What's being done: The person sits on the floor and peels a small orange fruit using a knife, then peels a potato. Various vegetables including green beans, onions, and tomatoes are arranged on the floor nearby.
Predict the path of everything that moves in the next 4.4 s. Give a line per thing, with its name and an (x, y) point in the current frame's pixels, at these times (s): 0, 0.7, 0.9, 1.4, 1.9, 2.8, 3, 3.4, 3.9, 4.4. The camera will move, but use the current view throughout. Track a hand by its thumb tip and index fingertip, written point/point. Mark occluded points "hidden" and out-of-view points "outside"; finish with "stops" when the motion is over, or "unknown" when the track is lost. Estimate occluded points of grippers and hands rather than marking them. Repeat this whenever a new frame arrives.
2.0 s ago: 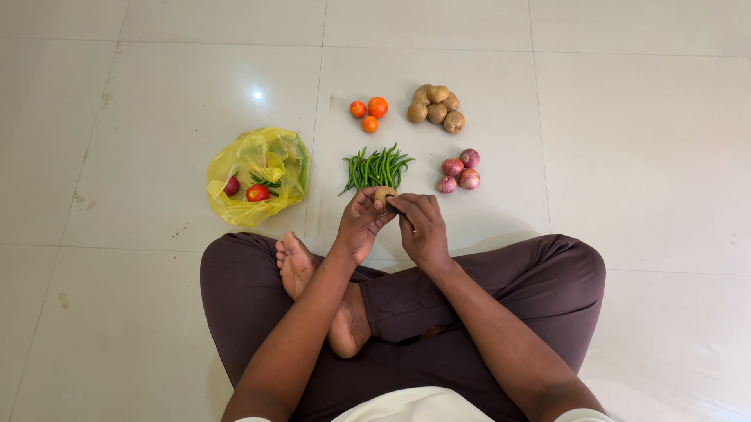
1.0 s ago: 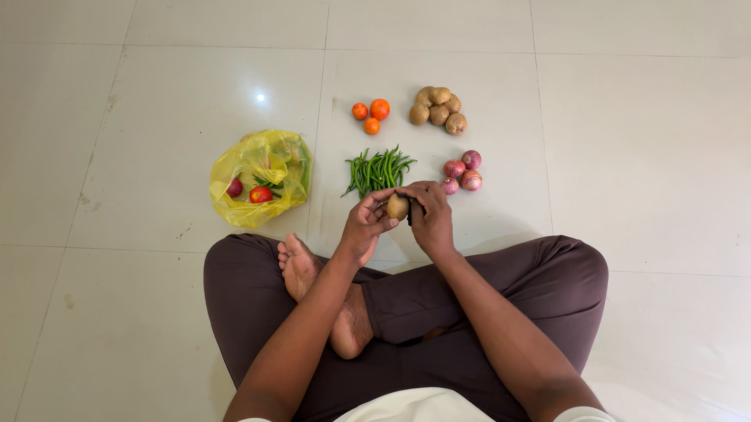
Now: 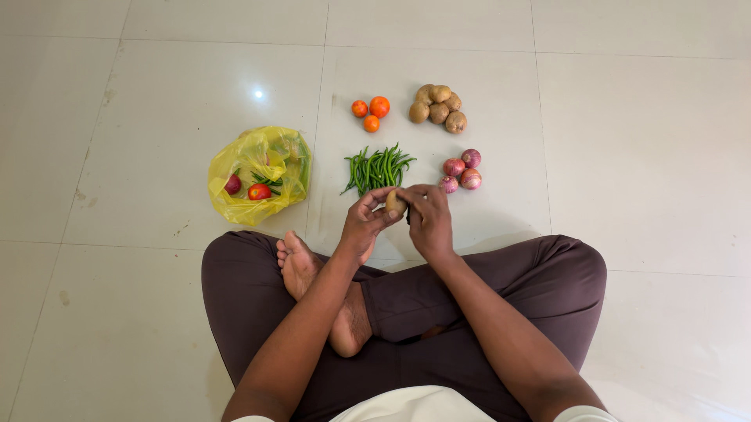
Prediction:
small black cloth: (408, 212) (395, 203) (408, 212) (410, 210) (409, 211) (401, 200) (415, 209) (396, 203) (412, 212) hidden
right hand: (412, 205)/(398, 191) (409, 212)/(394, 198) (412, 203)/(398, 188) (413, 199)/(400, 184) (412, 201)/(400, 189) (410, 207)/(395, 193) (418, 199)/(406, 186) (402, 215)/(386, 203) (417, 201)/(403, 187) (402, 217)/(387, 205)

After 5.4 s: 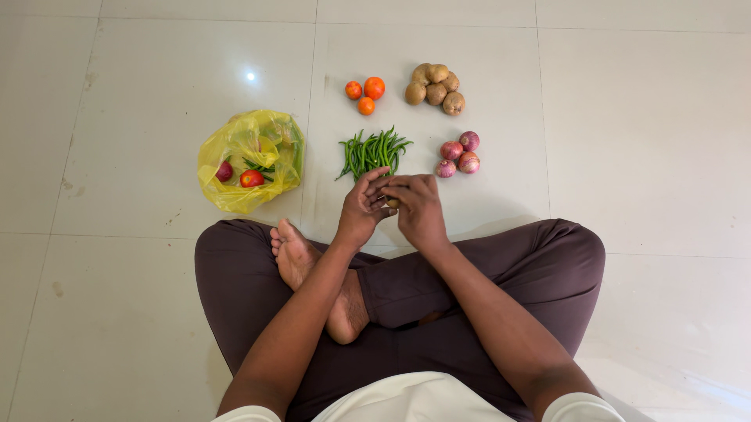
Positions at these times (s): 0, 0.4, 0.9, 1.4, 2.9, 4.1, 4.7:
small brown potato: (392, 199) (393, 194) (388, 185) (380, 183) (376, 184) (389, 187) (391, 190)
small black cloth: hidden (410, 201) (402, 197) (398, 202) (391, 196) (400, 194) (403, 200)
left hand: (394, 209)/(388, 170) (395, 209)/(385, 171) (390, 200)/(388, 171) (380, 192)/(380, 177) (364, 180)/(380, 182) (387, 199)/(383, 175) (392, 203)/(388, 181)
right hand: (403, 201)/(386, 190) (412, 188)/(398, 177) (407, 193)/(393, 179) (404, 195)/(392, 179) (398, 200)/(383, 182) (407, 193)/(392, 178) (408, 195)/(393, 180)

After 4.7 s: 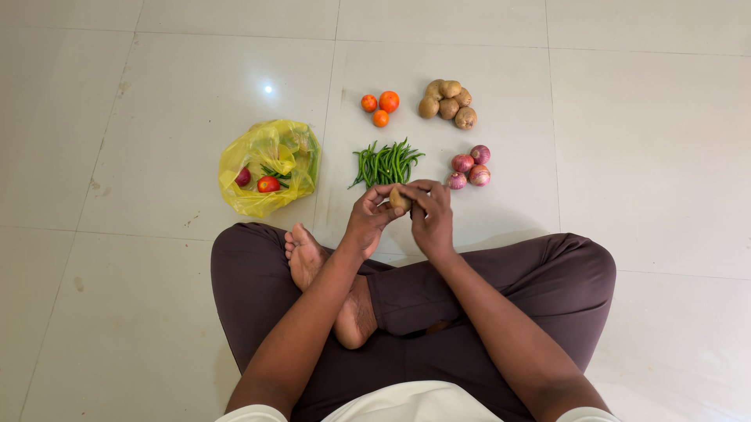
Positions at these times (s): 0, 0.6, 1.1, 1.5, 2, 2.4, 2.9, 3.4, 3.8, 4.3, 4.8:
small black cloth: (412, 207) (401, 210) (406, 215) (411, 215) (408, 214) (415, 213) (401, 222) (401, 212) (413, 210) stops
left hand: (401, 211)/(397, 189) (398, 207)/(390, 188) (395, 207)/(390, 190) (404, 214)/(398, 193) (401, 213)/(391, 188) (407, 223)/(401, 192) (391, 205)/(385, 179) (393, 204)/(393, 180) (400, 215)/(400, 186) stops
right hand: (417, 203)/(402, 188) (407, 211)/(392, 196) (411, 202)/(402, 184) (417, 204)/(400, 188) (416, 205)/(402, 192) (422, 200)/(406, 187) (411, 214)/(394, 202) (410, 210)/(398, 193) (419, 201)/(406, 187) (405, 216)/(388, 204) (422, 198)/(411, 183)

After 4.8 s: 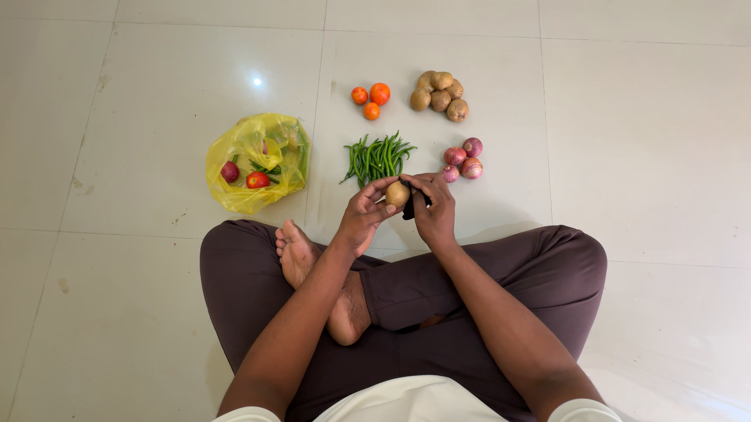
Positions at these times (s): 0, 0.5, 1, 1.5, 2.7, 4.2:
small black cloth: (410, 204) (409, 203) (408, 203) (407, 203) (396, 194) (409, 198)
left hand: (395, 208)/(396, 180) (394, 207)/(392, 179) (396, 208)/(392, 182) (395, 208)/(390, 180) (376, 186)/(387, 173) (395, 205)/(393, 180)
right hand: (417, 192)/(405, 176) (406, 203)/(389, 189) (414, 197)/(402, 179) (413, 196)/(399, 181) (408, 201)/(395, 189) (413, 192)/(398, 181)

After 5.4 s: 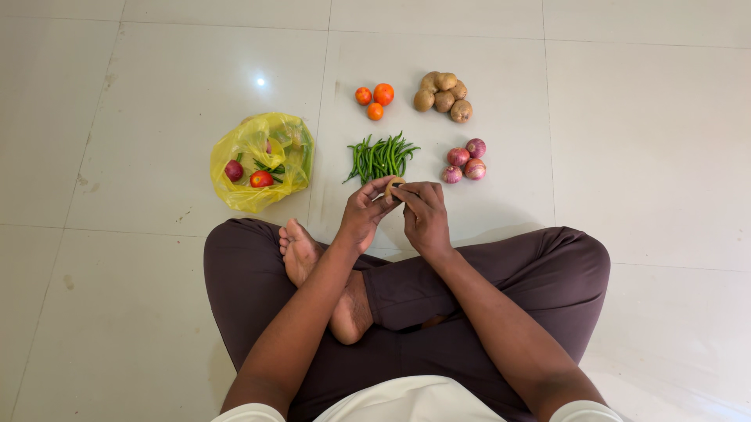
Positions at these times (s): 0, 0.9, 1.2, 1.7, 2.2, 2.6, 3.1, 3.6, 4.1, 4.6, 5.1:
small black cloth: (398, 191) (410, 202) (399, 190) (408, 204) (412, 202) (411, 203) (408, 202) (408, 204) (398, 192) (404, 206) (410, 203)
left hand: (392, 198)/(393, 178) (390, 201)/(397, 178) (390, 198)/(394, 177) (397, 208)/(395, 179) (393, 198)/(385, 175) (380, 189)/(378, 169) (393, 200)/(390, 172) (390, 195)/(391, 176) (387, 193)/(388, 179) (389, 195)/(390, 176) (390, 197)/(392, 173)
right hand: (411, 202)/(395, 188) (417, 193)/(405, 177) (409, 201)/(398, 186) (413, 194)/(400, 182) (416, 190)/(407, 178) (416, 193)/(405, 180) (413, 191)/(402, 179) (414, 192)/(402, 180) (407, 203)/(392, 188) (409, 198)/(397, 184) (416, 191)/(404, 177)

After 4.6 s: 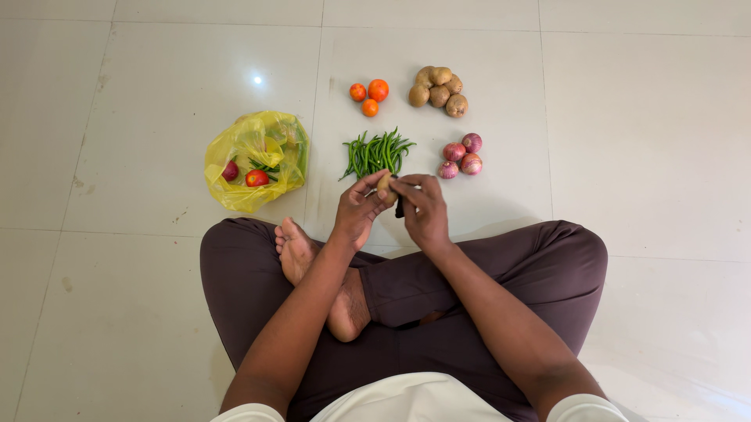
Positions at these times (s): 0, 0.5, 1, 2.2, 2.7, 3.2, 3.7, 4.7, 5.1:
small black cloth: (400, 203) (406, 200) (403, 196) (406, 198) (404, 193) (397, 191) (401, 190) (417, 188) (391, 191)
left hand: (385, 192)/(387, 173) (387, 194)/(388, 170) (381, 189)/(389, 168) (389, 193)/(388, 176) (387, 195)/(390, 172) (387, 196)/(385, 171) (397, 207)/(392, 175) (371, 180)/(381, 165) (382, 186)/(384, 172)
right hand: (406, 195)/(393, 181) (412, 188)/(400, 174) (409, 195)/(391, 182) (411, 187)/(399, 172) (411, 192)/(397, 176) (404, 197)/(391, 180) (409, 194)/(393, 180) (419, 177)/(413, 164) (405, 196)/(392, 182)

